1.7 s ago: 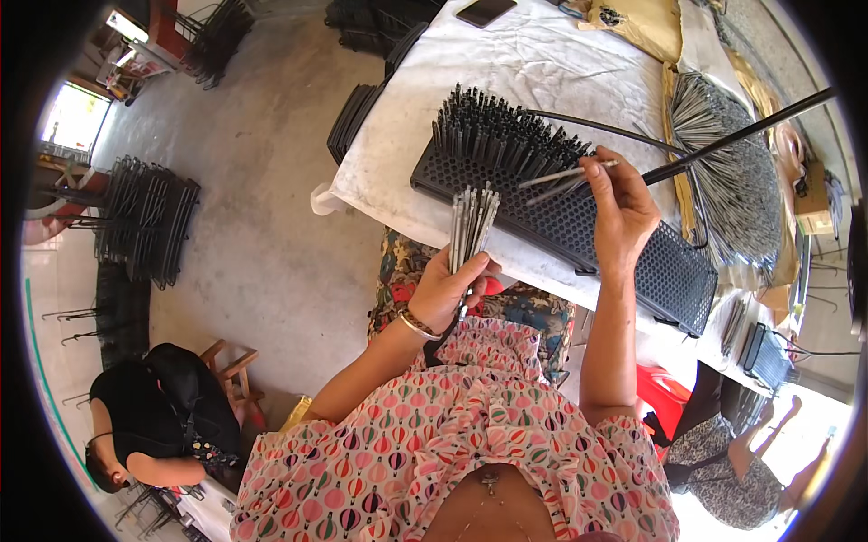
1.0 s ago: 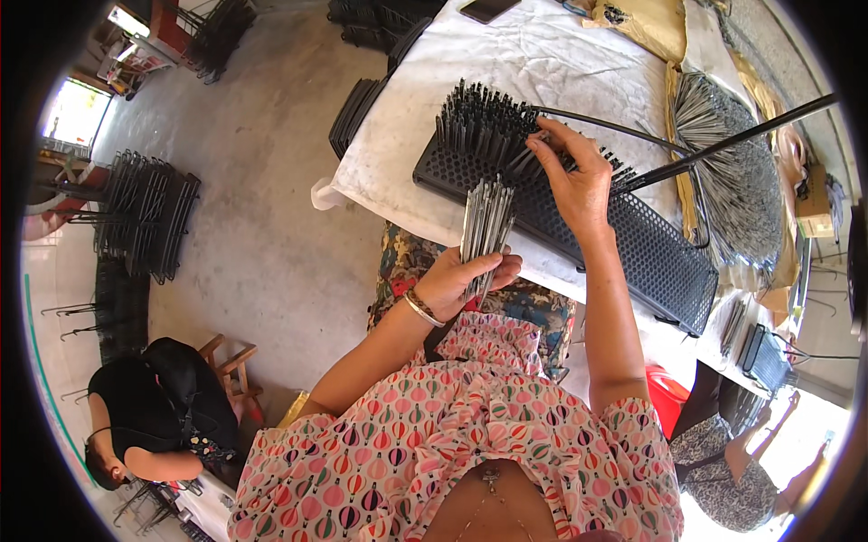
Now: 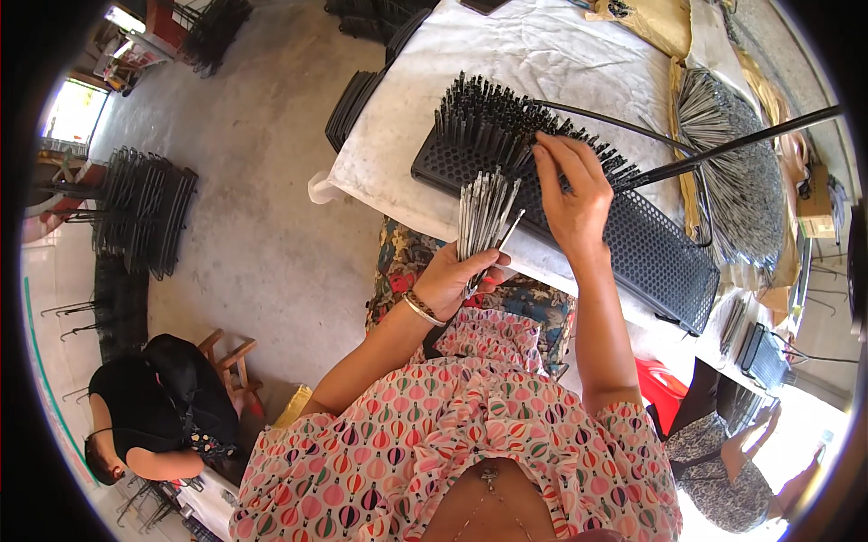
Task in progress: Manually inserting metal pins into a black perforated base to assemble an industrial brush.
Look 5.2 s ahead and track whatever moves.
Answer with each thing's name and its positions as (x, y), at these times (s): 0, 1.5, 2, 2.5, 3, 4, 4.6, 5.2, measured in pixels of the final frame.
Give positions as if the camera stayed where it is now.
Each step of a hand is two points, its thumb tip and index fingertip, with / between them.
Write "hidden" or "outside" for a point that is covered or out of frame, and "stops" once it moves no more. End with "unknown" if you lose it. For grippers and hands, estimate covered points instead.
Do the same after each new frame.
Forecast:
few silver metal pins: hidden (540, 191) (550, 158) hidden hidden hidden hidden hidden
right hand: (541, 150)/(545, 137) (561, 171)/(562, 162) (563, 146)/(571, 133) (542, 156)/(547, 133) (551, 182)/(559, 163) (545, 206)/(544, 200) (583, 158)/(594, 148) (575, 160)/(586, 147)

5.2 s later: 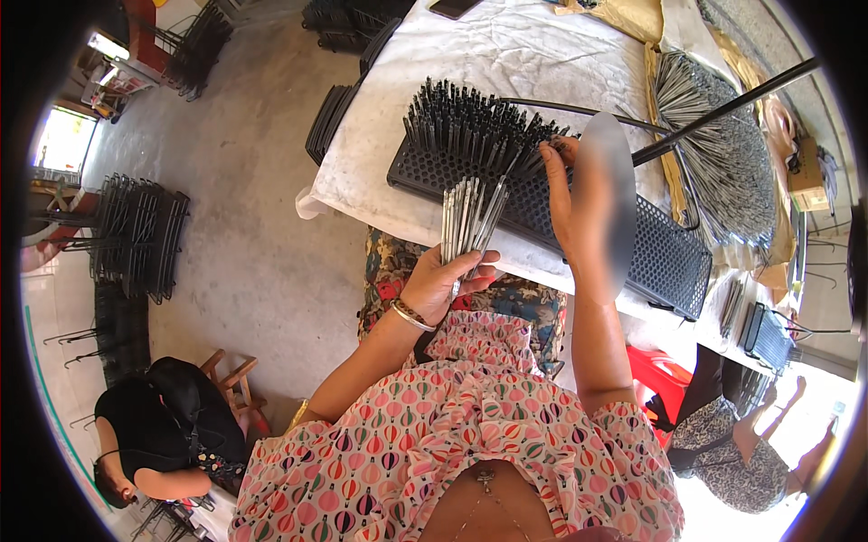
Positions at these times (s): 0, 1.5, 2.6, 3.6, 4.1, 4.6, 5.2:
bundle of silver metal pins: (468, 221) (468, 225) (477, 227) (486, 234) (483, 233) (486, 236) (478, 228)
left hand: (476, 252)/(483, 248) (476, 255)/(488, 249) (479, 253)/(491, 249) (491, 267)/(500, 261) (487, 256)/(501, 255) stops
right hand: (548, 154)/(558, 140) (502, 219)/(513, 197) (556, 170)/(562, 151) (601, 163)/(608, 150) (593, 161)/(601, 146) (563, 178)/(567, 161) (518, 282)/(514, 264)

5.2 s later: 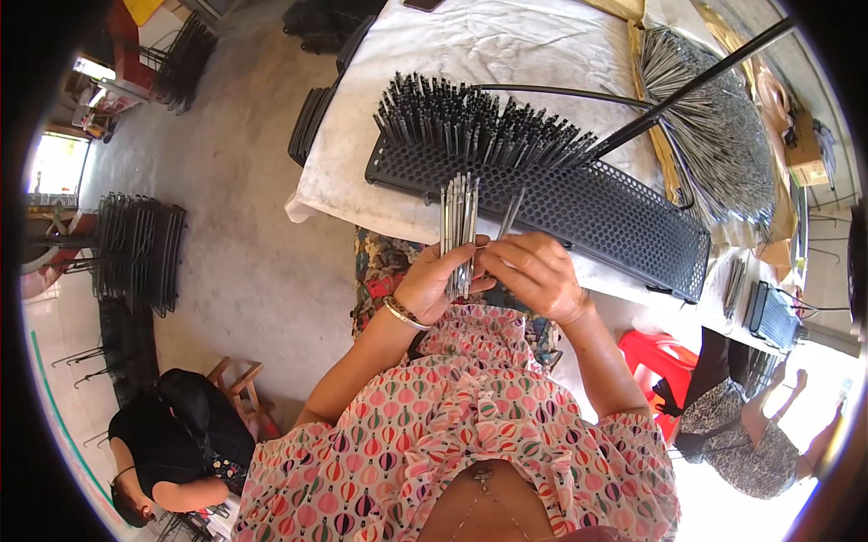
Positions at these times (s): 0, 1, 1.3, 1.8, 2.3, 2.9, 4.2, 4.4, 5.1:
left hand: (469, 246)/(485, 242) (478, 250)/(490, 247) (479, 250)/(491, 248) (485, 259)/(497, 251) (474, 251)/(486, 242) (468, 250)/(481, 245) (473, 242)/(489, 243) (475, 243)/(489, 244) (459, 248)/(472, 241)
right hand: (502, 273)/(496, 256) (570, 147)/(576, 131) (562, 155)/(562, 142) (505, 217)/(503, 218) (559, 153)/(567, 149) (538, 153)/(552, 142) (543, 155)/(540, 137) (538, 188)/(539, 173) (481, 212)/(492, 185)

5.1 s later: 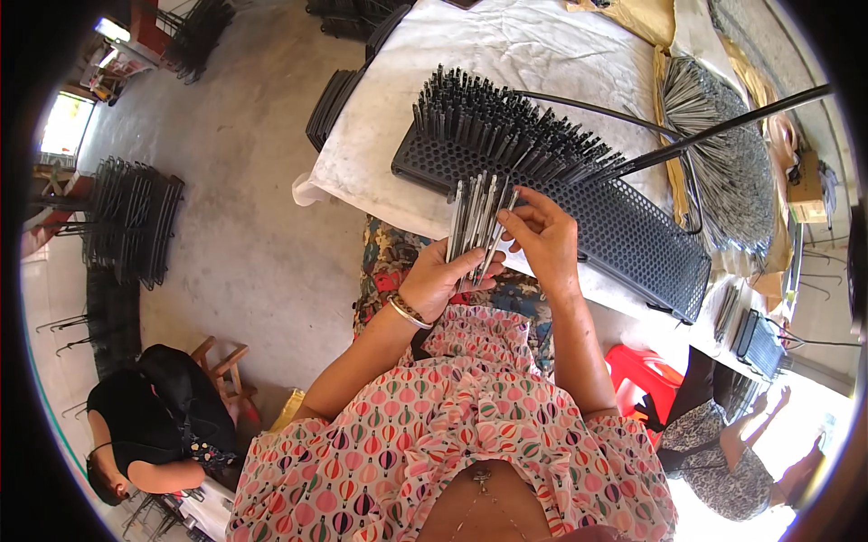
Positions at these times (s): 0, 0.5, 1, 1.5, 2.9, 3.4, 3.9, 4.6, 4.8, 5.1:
bundle of silver metal pins: (477, 221) (463, 215) (457, 214) (460, 210) (443, 218) (447, 215) (453, 214) (457, 218) (461, 218) (466, 213)
few silver metal pins: hidden hidden hidden hidden (480, 197) (488, 152) (475, 127) hidden hidden hidden
left hand: (479, 249)/(491, 244) (468, 245)/(479, 243) (460, 239)/(475, 237) (463, 241)/(473, 237) (447, 251)/(468, 234) (451, 257)/(469, 227) (466, 246)/(479, 240) (469, 248)/(483, 242) (475, 249)/(490, 244) (471, 239)/(488, 234)
right hand: (504, 215)/(516, 191) (492, 122)/(508, 88) (457, 119)/(457, 93) (510, 189)/(512, 171) (483, 163)/(481, 165) (503, 132)/(505, 120) (488, 114)/(496, 99) (467, 130)/(464, 106) (469, 126)/(467, 106) (482, 123)/(484, 102)

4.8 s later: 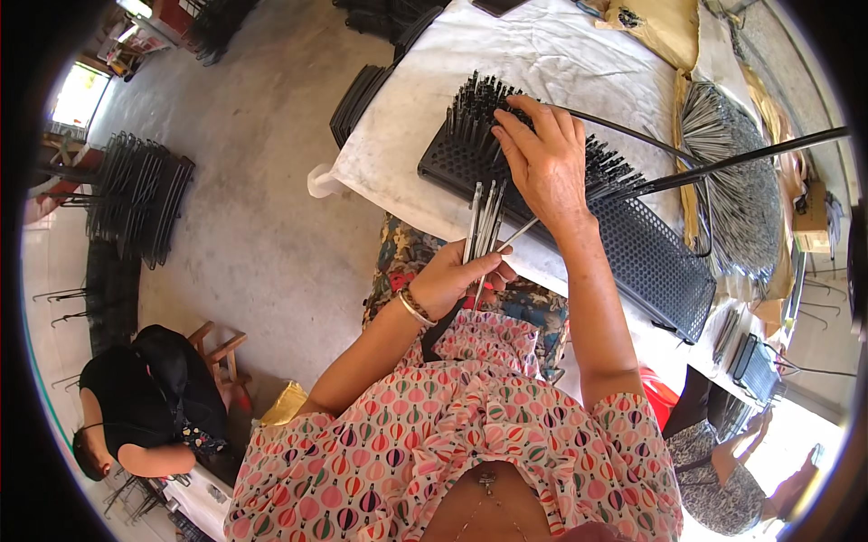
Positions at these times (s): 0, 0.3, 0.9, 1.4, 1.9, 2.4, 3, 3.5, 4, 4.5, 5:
bundle of silver metal pins: (483, 224) (489, 219) (479, 205) (484, 212) (482, 215) (481, 219) (486, 221) (486, 217) stops
left hand: (496, 255)/(509, 251) (492, 245)/(508, 242) (482, 234)/(498, 233) (486, 242)/(498, 236) (485, 247)/(500, 240) (486, 248)/(498, 246) (491, 245)/(506, 246) (484, 233)/(501, 234) (481, 234)/(499, 235) (487, 239)/(499, 237) (487, 238)/(499, 235)
right hand: (503, 134)/(502, 114) (516, 132)/(520, 112) (516, 261)/(508, 240) (500, 219)/(513, 202) (503, 224)/(505, 219) (575, 142)/(578, 132) (528, 136)/(533, 127) (522, 242)/(519, 222) (516, 265)/(511, 240) (565, 149)/(570, 134) (540, 143)/(546, 123)

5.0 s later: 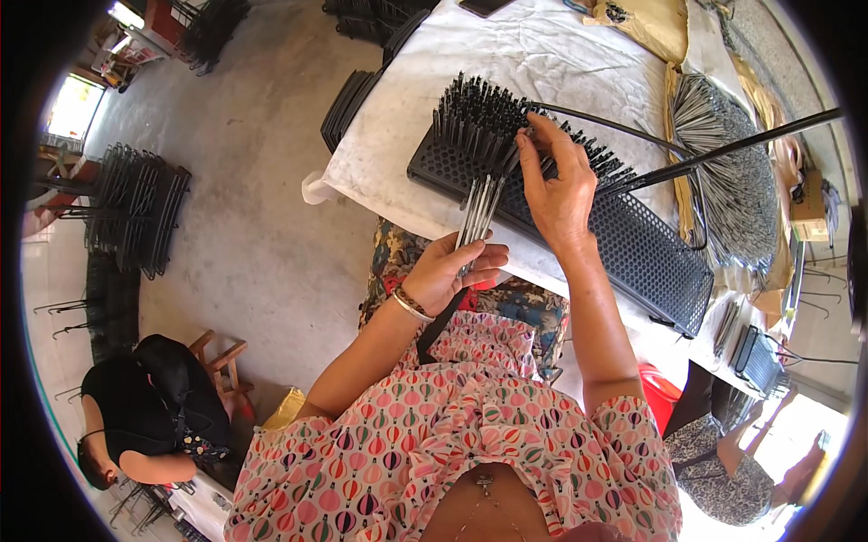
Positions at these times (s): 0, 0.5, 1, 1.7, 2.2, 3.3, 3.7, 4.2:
bundle of silver metal pins: (477, 214) (480, 212) (489, 219) (492, 219) (489, 219) (495, 216) (497, 218) (502, 218)
few silver metal pins: hidden hidden (528, 214) (549, 163) hidden hidden hidden hidden
left hand: (478, 239)/(491, 236) (479, 240)/(494, 237) (491, 245)/(507, 239) (493, 243)/(508, 238) (489, 243)/(505, 239) (489, 246)/(504, 241) (490, 240)/(506, 236) (489, 239)/(502, 242)
right hand: (527, 142)/(532, 121) (531, 167)/(539, 150) (533, 193)/(533, 183) (561, 156)/(572, 148) (539, 160)/(551, 151) (534, 189)/(543, 172) (572, 180)/(585, 159) (573, 158)/(586, 140)

